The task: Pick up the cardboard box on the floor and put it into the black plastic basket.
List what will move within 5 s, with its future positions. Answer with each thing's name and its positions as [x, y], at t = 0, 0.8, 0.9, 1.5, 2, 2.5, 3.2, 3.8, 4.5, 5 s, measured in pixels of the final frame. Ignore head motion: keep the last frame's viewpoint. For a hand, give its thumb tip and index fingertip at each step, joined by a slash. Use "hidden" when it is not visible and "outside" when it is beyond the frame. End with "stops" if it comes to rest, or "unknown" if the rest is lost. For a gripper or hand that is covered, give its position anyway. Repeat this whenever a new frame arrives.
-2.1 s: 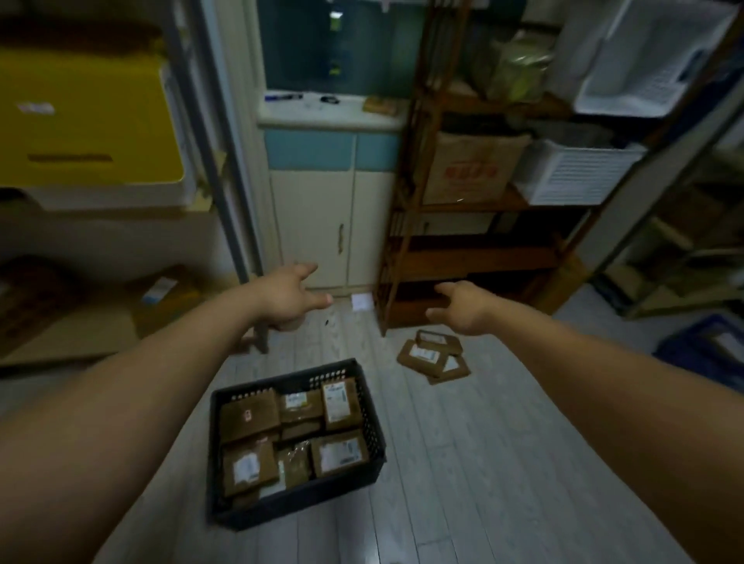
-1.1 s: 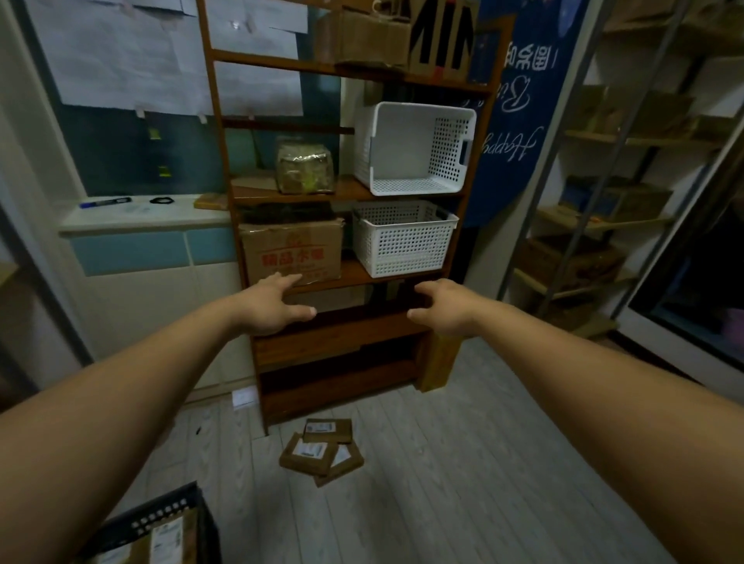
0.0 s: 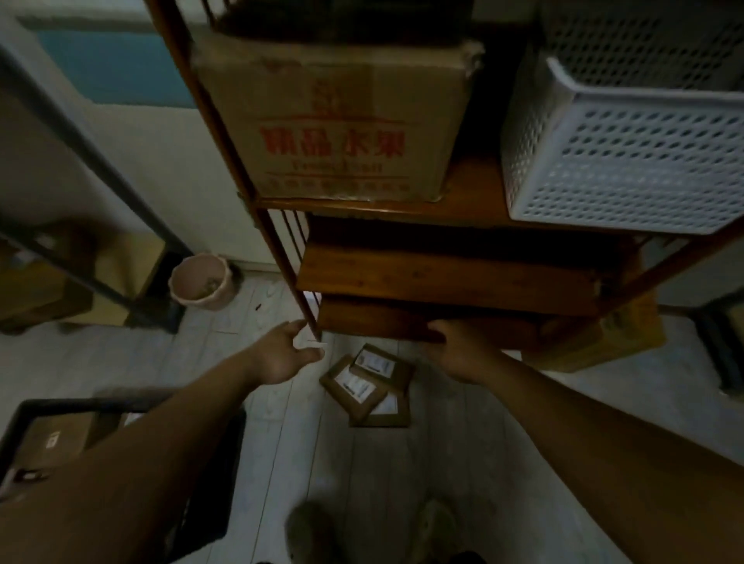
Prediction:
flat cardboard box with white label and red stamp: [382, 366] [384, 368] [382, 372] [363, 373] [291, 374] outside outside outside [115, 518] [132, 515]
left hand: [327, 346]/[306, 315] [368, 366]/[361, 363] [366, 369]/[358, 365] [321, 387]/[317, 362] [183, 434]/[166, 366] outside outside outside [78, 536]/[90, 509] [102, 532]/[115, 510]
right hand: [417, 341]/[424, 323] [391, 385]/[404, 376] [392, 387]/[404, 376] [403, 397]/[405, 369] [367, 435]/[383, 362] outside outside outside [128, 553]/[150, 515] [139, 543]/[173, 508]

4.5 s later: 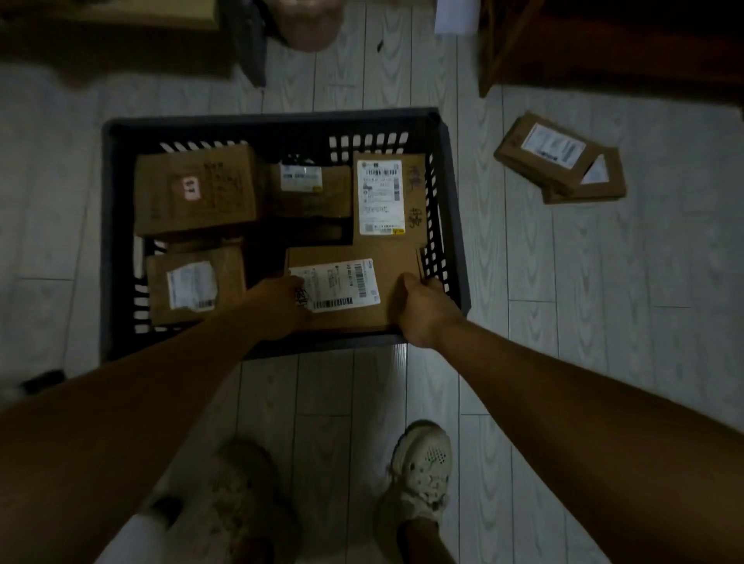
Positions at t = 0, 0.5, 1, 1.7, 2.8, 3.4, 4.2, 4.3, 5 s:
flat cardboard box with white label and handwriting: [549, 152] [549, 152] [549, 152] [549, 152] [549, 152] [549, 152] [551, 154] [554, 156] outside
left hand: [314, 310]/[301, 282] [330, 310]/[322, 288] [300, 302]/[281, 252] unknown
right hand: [402, 323]/[402, 280] [393, 316]/[413, 278] [417, 302]/[429, 269] unknown

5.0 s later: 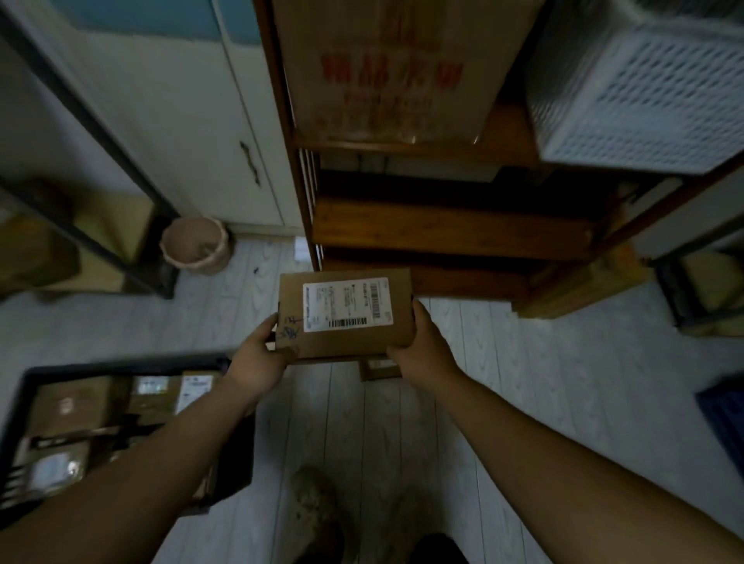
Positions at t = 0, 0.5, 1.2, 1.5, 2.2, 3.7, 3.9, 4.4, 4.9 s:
flat cardboard box with white label and handwriting: [345, 312] [127, 357] outside outside [43, 451] [164, 467] stops
left hand: [295, 348]/[286, 312] outside outside outside outside outside outside outside outside
right hand: [385, 340]/[395, 295] [229, 444]/[243, 317] outside outside [67, 487]/[93, 444] outside/[54, 529] outside outside outside

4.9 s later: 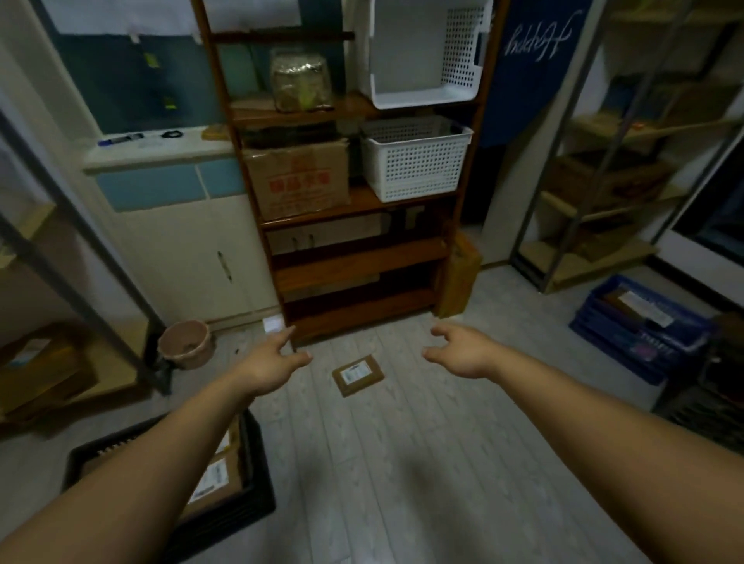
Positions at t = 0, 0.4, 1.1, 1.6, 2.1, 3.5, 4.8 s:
flat cardboard box with wide white label: [358, 374] [358, 374] [358, 374] [358, 374] [358, 370] [259, 256] [88, 392]
left hand: [313, 350]/[294, 323] [331, 326]/[313, 312] [341, 325]/[322, 326] [346, 373]/[332, 372] [347, 383]/[339, 381] [216, 289]/[186, 270] [34, 424]/[26, 413]
right hand: [419, 346]/[434, 323] [412, 321]/[423, 307] [401, 305]/[406, 300] [375, 360]/[378, 351] [374, 371]/[377, 357] [315, 250]/[307, 223] [128, 389]/[121, 373]

